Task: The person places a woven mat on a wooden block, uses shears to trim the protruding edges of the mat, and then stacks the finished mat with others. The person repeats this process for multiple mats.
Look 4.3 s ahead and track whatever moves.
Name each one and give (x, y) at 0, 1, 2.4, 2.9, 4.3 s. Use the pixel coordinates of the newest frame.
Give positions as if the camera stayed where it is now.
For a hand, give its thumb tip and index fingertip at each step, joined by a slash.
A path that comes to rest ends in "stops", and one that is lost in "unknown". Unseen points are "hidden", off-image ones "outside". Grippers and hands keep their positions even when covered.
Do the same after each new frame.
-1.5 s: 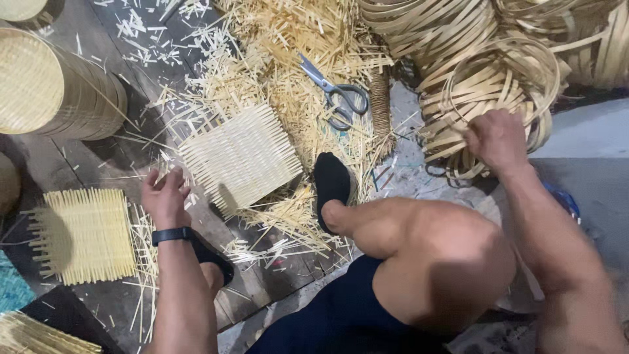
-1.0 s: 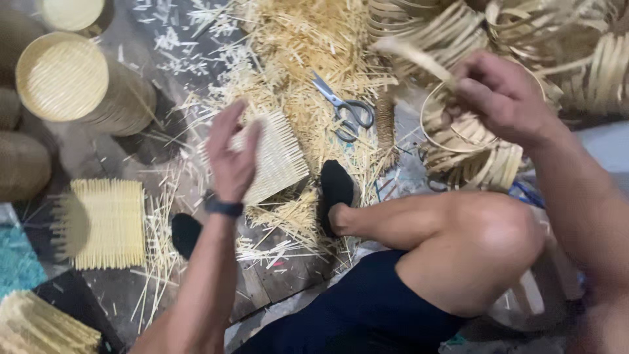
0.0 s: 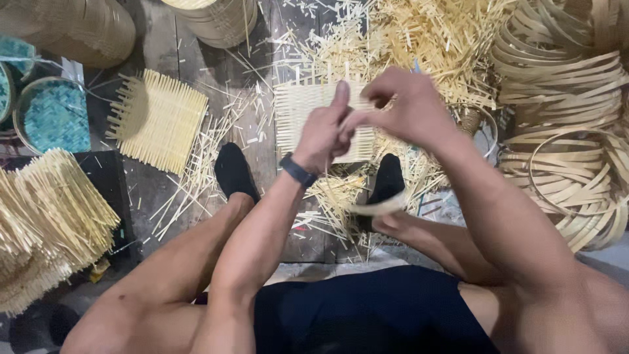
bamboo hoop: (375, 182) (420, 92) (340, 107) (340, 157) (323, 137)
left hand: (337, 88)/(351, 129) (288, 91)/(290, 90) (279, 87)/(301, 93) (303, 90)/(294, 109) (290, 147)/(284, 142)
right hand: (361, 120)/(369, 105) (425, 73)/(417, 79) (383, 67)/(374, 72) (367, 94)/(383, 118) (355, 125)/(359, 122)

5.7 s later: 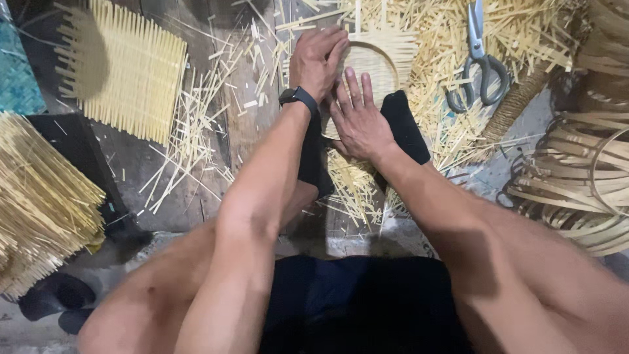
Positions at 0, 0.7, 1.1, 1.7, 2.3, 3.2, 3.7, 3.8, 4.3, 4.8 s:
square woven bamboo mat: (362, 79) (368, 77) (374, 80) (362, 79) (396, 98) hidden hidden hidden hidden hidden
metal shears: (477, 64) (477, 64) (477, 64) (477, 64) (477, 64) (419, 128) (426, 85) (419, 74) stops
round wooden block: hidden hidden hidden hidden (354, 71) (353, 72) (363, 79) (367, 81) (369, 84) (361, 83)
left hand: (345, 42)/(343, 34) (346, 43)/(347, 34) (351, 44)/(348, 35) (347, 35)/(344, 39) (344, 118)/(356, 109) (365, 103)/(356, 58) (379, 107)/(358, 55) (381, 107)/(366, 56) (366, 118)/(375, 62) (368, 114)/(362, 50)
right hand: (333, 143)/(334, 98) (338, 126)/(332, 97) (339, 125)/(331, 94) (366, 38)/(374, 55) (503, 119)/(504, 105) (394, 121)/(402, 118) (419, 99)/(445, 80) (423, 100)/(450, 80) (424, 90)/(450, 78) (426, 84)/(443, 80)

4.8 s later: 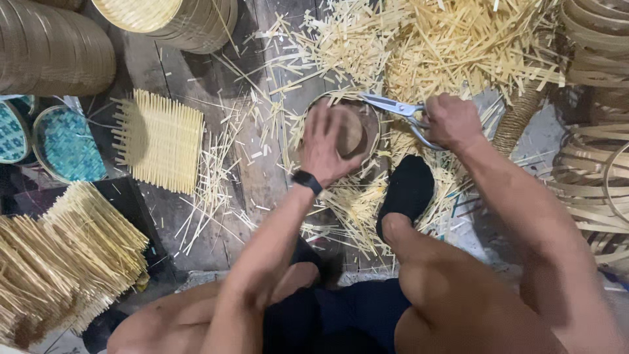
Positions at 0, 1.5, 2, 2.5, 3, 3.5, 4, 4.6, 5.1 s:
metal shears: (408, 112) (402, 109) (399, 112) (393, 109) (408, 118) (467, 94) stops
round wooden block: (343, 133) (343, 134) (343, 136) (350, 140) (350, 139) (345, 143) (346, 146) (354, 148) (359, 137)
left hand: (355, 157)/(337, 107) (353, 165)/(335, 112) (357, 160)/(336, 110) (351, 173)/(358, 123) (350, 172)/(359, 124) (343, 121)/(320, 104) (340, 118)/(330, 111) (318, 133)/(313, 139) (321, 149)/(322, 153)
right hand: (413, 123)/(432, 116) (405, 122)/(427, 111) (406, 124)/(427, 111) (406, 125)/(429, 107) (417, 127)/(433, 124) (397, 149)/(404, 149) (422, 117)/(424, 110) (390, 152)/(391, 150) (391, 152)/(391, 153)

